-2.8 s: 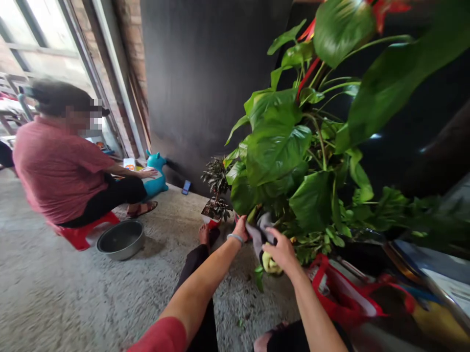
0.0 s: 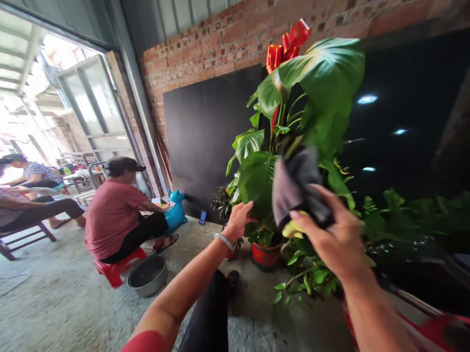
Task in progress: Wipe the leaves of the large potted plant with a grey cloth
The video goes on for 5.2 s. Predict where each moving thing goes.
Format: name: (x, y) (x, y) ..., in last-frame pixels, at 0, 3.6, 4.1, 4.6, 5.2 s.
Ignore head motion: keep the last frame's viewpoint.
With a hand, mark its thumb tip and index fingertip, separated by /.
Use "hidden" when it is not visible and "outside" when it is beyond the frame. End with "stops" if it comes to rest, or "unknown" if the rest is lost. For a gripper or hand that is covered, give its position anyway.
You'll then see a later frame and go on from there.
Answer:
grey and yellow-green cloth: (298, 192) (352, 229) (324, 250) (333, 279) (339, 342)
right hand: (300, 220)/(306, 196) (337, 240)/(358, 223) (323, 264)/(328, 244) (337, 268)/(338, 252) (349, 346)/(345, 330)

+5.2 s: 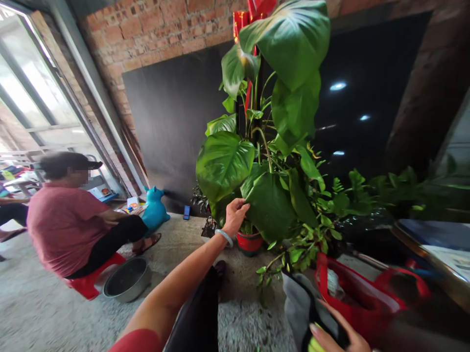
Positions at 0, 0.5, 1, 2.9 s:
grey and yellow-green cloth: (308, 315) (338, 283) (386, 232) (270, 220)
left hand: (249, 203)/(246, 203) (316, 226)/(311, 210) (312, 183)/(314, 167) (266, 229)/(274, 211)

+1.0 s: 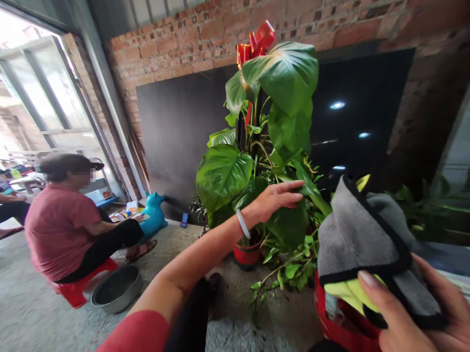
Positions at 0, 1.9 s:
grey and yellow-green cloth: (371, 249) (265, 232)
left hand: (304, 198)/(307, 183) (261, 241)/(270, 223)
right hand: (370, 271)/(404, 253) (264, 234)/(274, 223)

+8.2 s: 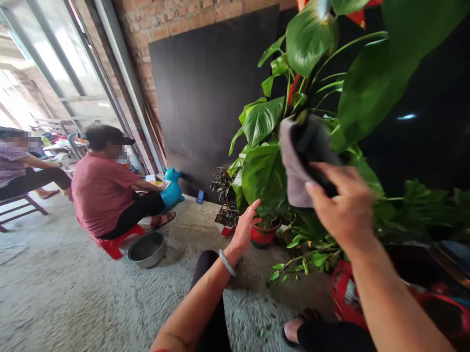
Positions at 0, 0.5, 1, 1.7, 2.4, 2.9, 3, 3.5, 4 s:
grey and yellow-green cloth: (305, 159) (260, 212) (284, 222) (309, 270) (308, 281) (293, 281) (322, 249) (375, 301) (375, 297)
right hand: (316, 189)/(310, 172) (274, 228)/(267, 216) (291, 233)/(283, 218) (313, 275)/(310, 266) (321, 275)/(316, 264) (307, 279)/(299, 265) (322, 259)/(320, 249) (382, 292)/(395, 291) (384, 290)/(384, 283)

